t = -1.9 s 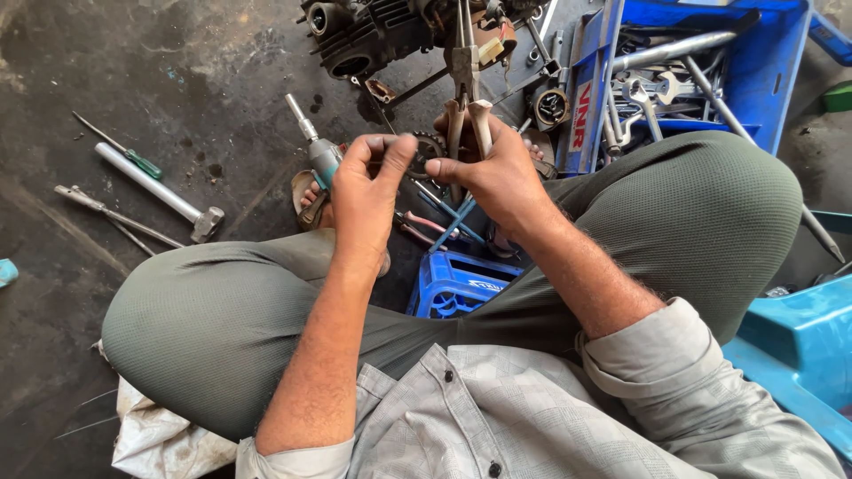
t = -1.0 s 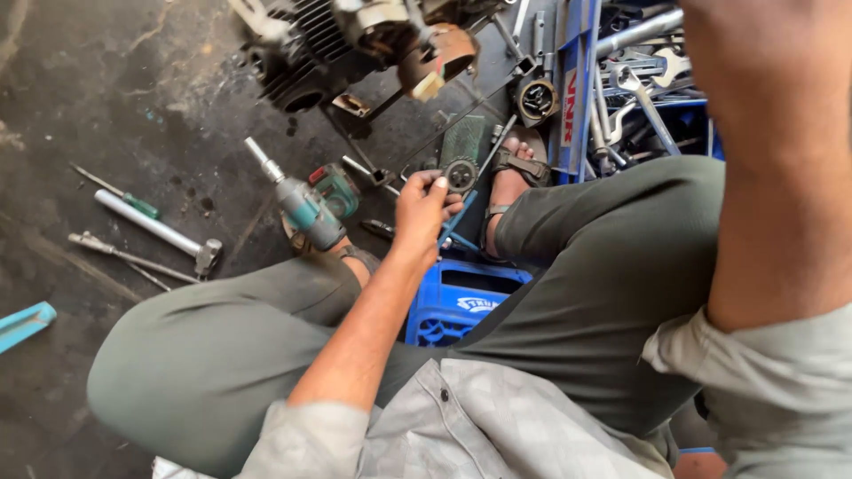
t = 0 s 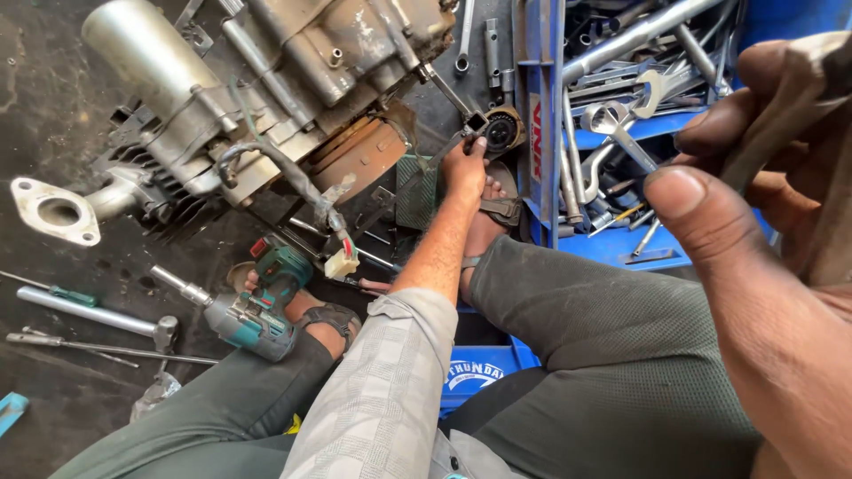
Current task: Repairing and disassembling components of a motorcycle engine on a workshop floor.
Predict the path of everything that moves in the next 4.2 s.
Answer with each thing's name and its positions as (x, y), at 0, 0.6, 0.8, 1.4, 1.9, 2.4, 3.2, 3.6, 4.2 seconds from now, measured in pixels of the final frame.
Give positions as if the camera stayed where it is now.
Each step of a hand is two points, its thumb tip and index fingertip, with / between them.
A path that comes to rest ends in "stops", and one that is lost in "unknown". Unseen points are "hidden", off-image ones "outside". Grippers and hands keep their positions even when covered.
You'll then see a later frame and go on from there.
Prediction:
long-nose pliers with pale handles: (792, 93) (699, 109) (601, 137) (331, 193) (185, 332) (215, 297) (231, 297) (246, 231) (253, 208)
left hand: (483, 141)/(481, 140) (480, 167)/(478, 159) (454, 209)/(449, 197) (289, 407)/(271, 353) (177, 432)/(143, 371) (123, 436)/(95, 389) (108, 399)/(70, 352) (113, 406)/(78, 353) (96, 344)/outside
right hand: (656, 171)/(748, 73) (571, 148)/(623, 98) (500, 182)/(543, 137) (297, 260)/(339, 195) (200, 377)/(213, 312) (233, 336)/(254, 296) (254, 332)/(251, 290) (253, 275)/(242, 208) (261, 240)/(259, 202)

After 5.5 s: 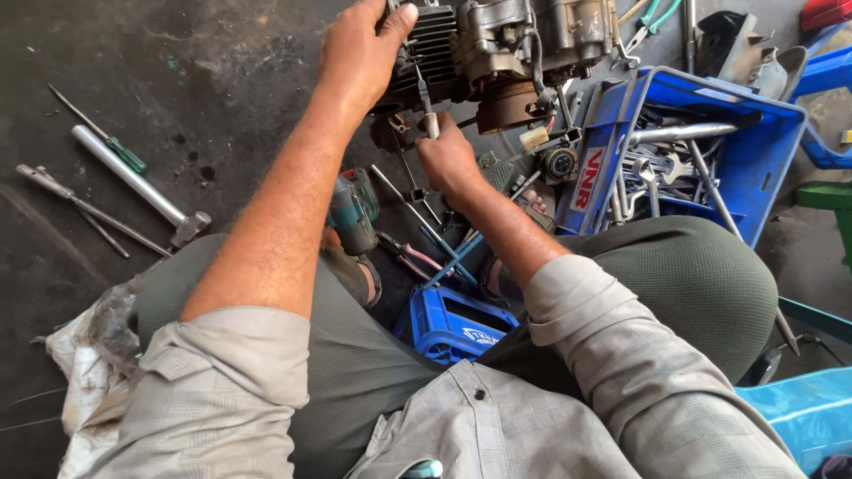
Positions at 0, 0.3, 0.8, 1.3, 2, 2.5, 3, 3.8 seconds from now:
long-nose pliers with pale handles: (427, 106) (428, 109) (430, 111) (421, 113) (418, 157) (449, 279) stops
left hand: (410, 12)/(396, 15) (410, 13)/(397, 21) (401, 8)/(389, 38) (400, 9)/(386, 38) (400, 22)/(373, 21) (441, 46)/(407, 38) (401, 71)/(362, 42) (436, 67)/(397, 24)
right hand: (421, 140)/(431, 117) (422, 146)/(425, 125) (421, 147)/(425, 132) (421, 149)/(427, 123) (420, 194)/(439, 163) (447, 306)/(454, 258) (444, 298)/(441, 267) outside

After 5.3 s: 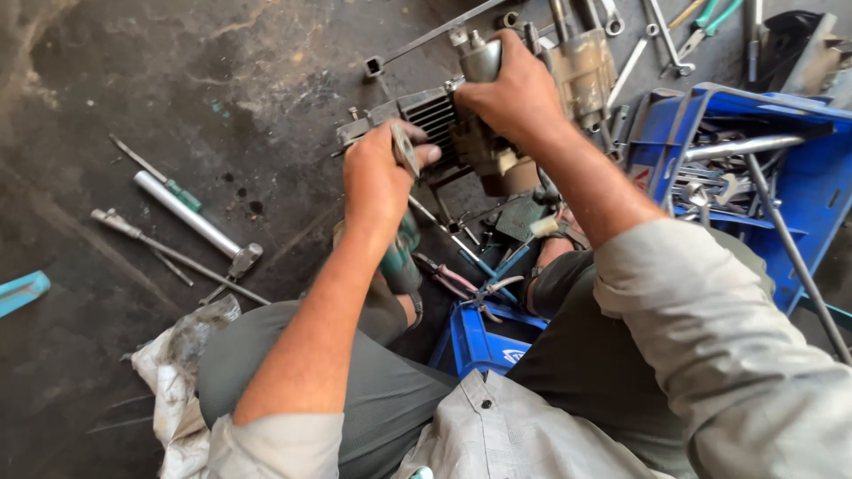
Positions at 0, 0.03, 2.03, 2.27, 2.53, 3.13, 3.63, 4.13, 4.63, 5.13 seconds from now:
motorcycle engine on metal stand: (486, 122) (486, 119) (481, 135) (478, 129) (500, 93) stops
teal cordless impact wrench: (399, 259) (399, 259) (400, 255) (394, 251) (391, 248) (426, 250) stops
left hand: (439, 153)/(420, 140) (437, 152)/(418, 139) (406, 236)/(356, 241) (408, 232)/(361, 250) (408, 216)/(348, 232) (505, 290)/(489, 268) (502, 320)/(482, 290) (485, 320)/(469, 292) stops
right hand: (464, 96)/(495, 46) (464, 95)/(495, 44) (498, 113)/(522, 96) (502, 109)/(522, 95) unknown

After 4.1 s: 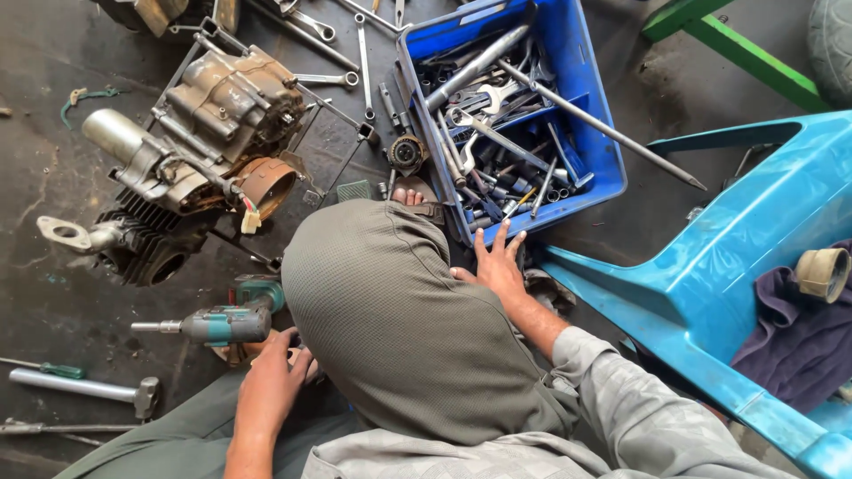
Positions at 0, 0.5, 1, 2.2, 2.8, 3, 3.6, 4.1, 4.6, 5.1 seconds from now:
yellow-sleeved screwdriver with green handle: (520, 202) (520, 202) (520, 202) hidden (537, 178) (537, 161) (379, 78) (151, 347) (134, 324) (176, 339)
left hand: (308, 347)/(294, 329) (310, 346)/(296, 327) (311, 351)/(297, 331) (307, 353)/(294, 332) (313, 349)/(298, 328) (314, 344)/(297, 323) (236, 291)/(232, 268) (149, 303)/(165, 287) (182, 300)/(183, 290) (239, 305)/(237, 300)
right hand: (450, 275)/(480, 229) (453, 277)/(481, 231) (477, 233)/(500, 223) (510, 215)/(505, 214) (559, 144)/(551, 147) (572, 117)/(560, 121) (385, 105)/(371, 60) (246, 324)/(230, 297) (234, 289)/(226, 263) (259, 300)/(261, 280)

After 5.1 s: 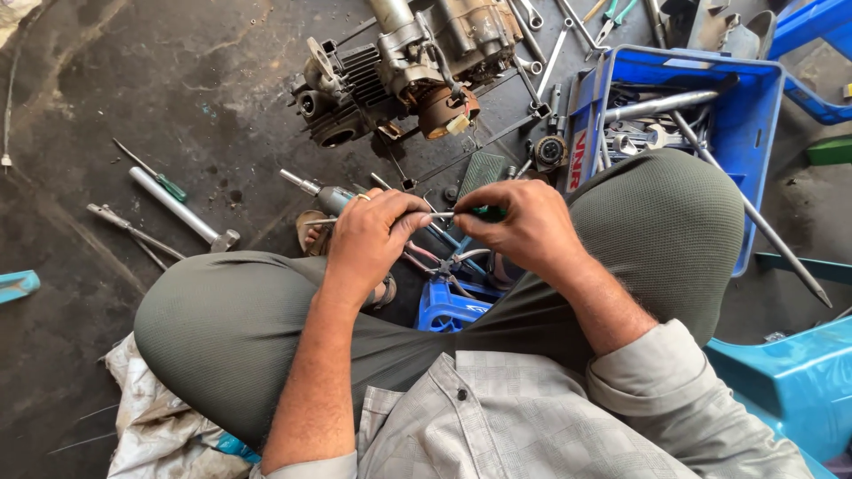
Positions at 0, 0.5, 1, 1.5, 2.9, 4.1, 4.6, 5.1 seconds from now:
yellow-sleeved screwdriver with green handle: (429, 216) (405, 212) (415, 229) (400, 142) (370, 153) (365, 160) (369, 174) (378, 181)
left hand: (431, 218)/(424, 212) (402, 224)/(396, 207) (409, 233)/(405, 216) (330, 112)/(279, 48) (316, 104)/(295, 78) (310, 111)/(295, 86) (308, 105)/(296, 78) (311, 106)/(300, 80)
right hand: (457, 224)/(462, 207) (437, 228)/(446, 200) (430, 228)/(421, 220) (411, 161)/(411, 150) (376, 182)/(379, 164) (374, 175)/(367, 199) (367, 200)/(379, 199) (384, 209)/(392, 201)

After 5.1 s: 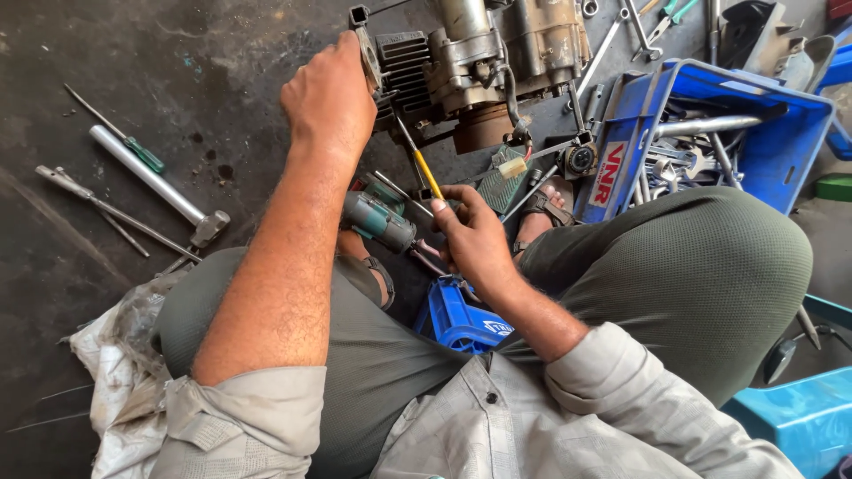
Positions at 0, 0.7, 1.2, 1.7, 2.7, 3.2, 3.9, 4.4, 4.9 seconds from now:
yellow-sleeved screwdriver with green handle: (427, 173) (427, 177) (432, 173) (428, 169) (405, 170) (405, 177) (402, 180) (414, 162) (423, 162)
left hand: (354, 79)/(345, 48) (357, 80)/(345, 42) (356, 78)/(346, 43) (359, 79)/(348, 44) (347, 71)/(342, 52) (348, 71)/(344, 58) (340, 86)/(332, 53) (344, 88)/(334, 59) (342, 90)/(332, 69)
right hand: (434, 204)/(437, 194) (436, 205)/(436, 199) (447, 196)/(444, 192) (441, 200)/(445, 181) (409, 198)/(422, 179) (406, 205)/(419, 184) (396, 209)/(410, 186) (423, 193)/(426, 173) (431, 189)/(428, 168)

